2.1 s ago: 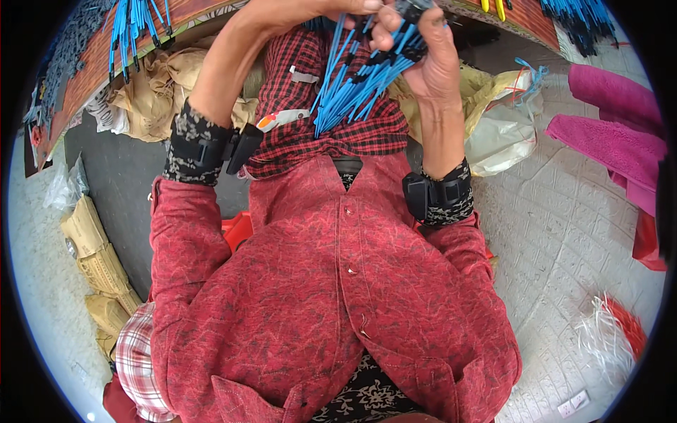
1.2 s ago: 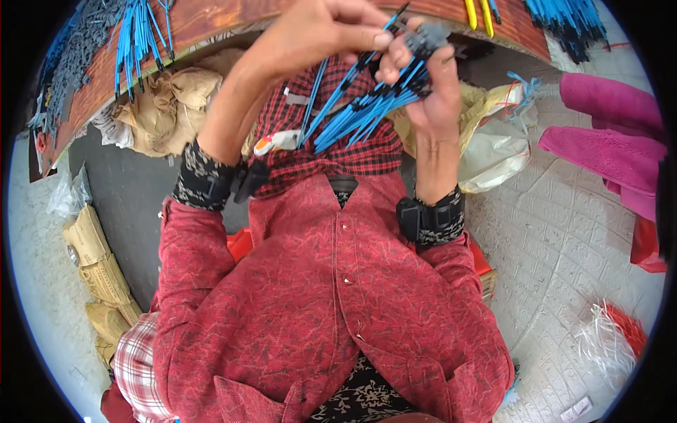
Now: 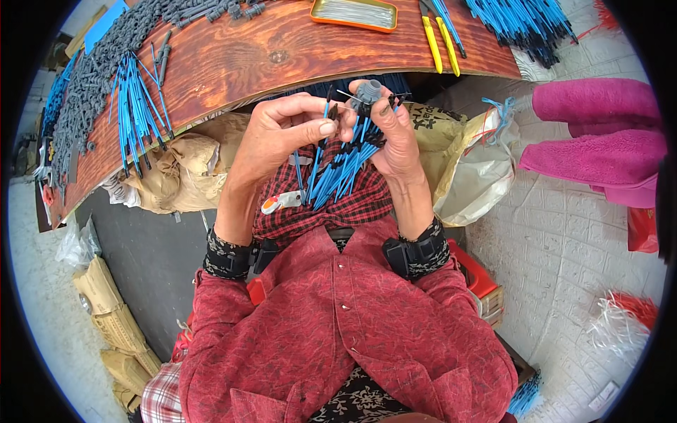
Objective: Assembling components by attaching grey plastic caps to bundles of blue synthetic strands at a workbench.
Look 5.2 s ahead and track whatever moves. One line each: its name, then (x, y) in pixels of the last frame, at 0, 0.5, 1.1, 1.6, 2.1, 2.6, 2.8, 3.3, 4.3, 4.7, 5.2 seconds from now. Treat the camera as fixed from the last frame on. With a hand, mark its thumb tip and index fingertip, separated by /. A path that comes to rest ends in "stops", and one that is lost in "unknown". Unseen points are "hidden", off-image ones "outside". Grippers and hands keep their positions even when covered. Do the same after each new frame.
single blue rib with black tip: (319, 148) (321, 151) (322, 148) (325, 147) (326, 147) (327, 148) (331, 147) (334, 151) hidden hidden hidden
left hand: (335, 128)/(343, 111) (337, 130)/(345, 113) (332, 122)/(339, 110) (336, 122)/(342, 108) (337, 121)/(343, 105) (342, 121)/(348, 108) (342, 122)/(345, 106) (346, 123)/(345, 119) (347, 118)/(348, 91) (343, 122)/(345, 93) (330, 120)/(329, 102)

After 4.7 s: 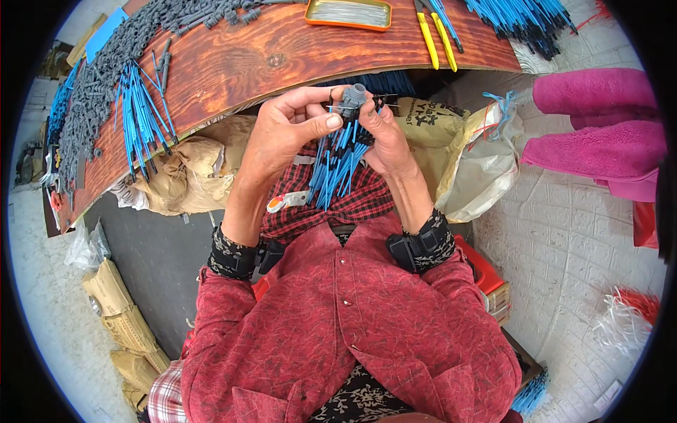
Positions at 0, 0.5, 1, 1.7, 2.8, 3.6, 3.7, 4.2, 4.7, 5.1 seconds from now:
bundle of blue ribs with grey cap: (341, 152) (338, 150) (332, 151) (332, 147) stops
left hand: (340, 123)/(341, 94) (327, 121)/(326, 103) (319, 116)/(316, 109) (316, 103)/(312, 92) (318, 101)/(312, 93) (313, 99)/(306, 87) (314, 99)/(308, 87) (319, 104)/(301, 94) (318, 108)/(305, 102) (319, 111)/(315, 97)
right hand: (369, 105)/(338, 91) (370, 104)/(334, 92) (361, 100)/(326, 91) (359, 98)/(323, 89) (353, 97)/(323, 86) (348, 94)/(317, 84) stops

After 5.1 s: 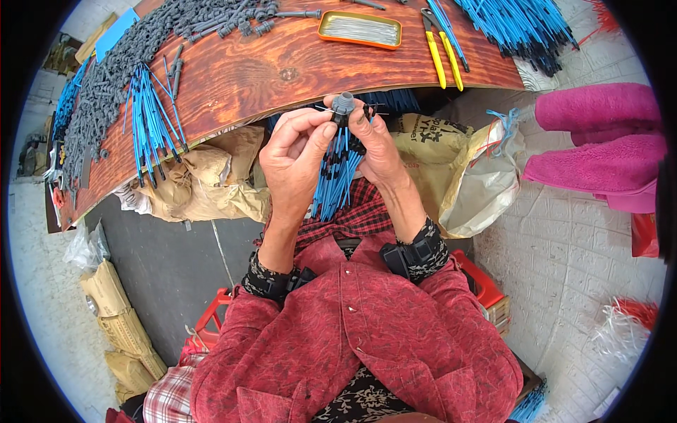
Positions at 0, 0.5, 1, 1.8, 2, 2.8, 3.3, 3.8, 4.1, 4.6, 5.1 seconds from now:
bundle of blue ribs with grey cap: (338, 161) (333, 164) (325, 172) (305, 175) (305, 173) (304, 170) (306, 174) (305, 175) (304, 177) (302, 175) (298, 173)
left hand: (331, 128)/(327, 115) (320, 127)/(309, 105) (311, 141)/(310, 97) (279, 144)/(282, 109) (282, 144)/(284, 107) (282, 138)/(283, 105) (282, 147)/(282, 111) (281, 148)/(284, 113) (275, 155)/(279, 115) (274, 142)/(279, 111) (276, 143)/(282, 112)
right hand: (359, 113)/(328, 102) (349, 117)/(323, 105) (327, 126)/(301, 117) (300, 127)/(280, 112) (304, 122)/(282, 112) (296, 145)/(289, 119) (288, 148)/(287, 124) (287, 148)/(288, 135) (284, 155)/(287, 142) (281, 155)/(288, 125) (300, 147)/(299, 133)

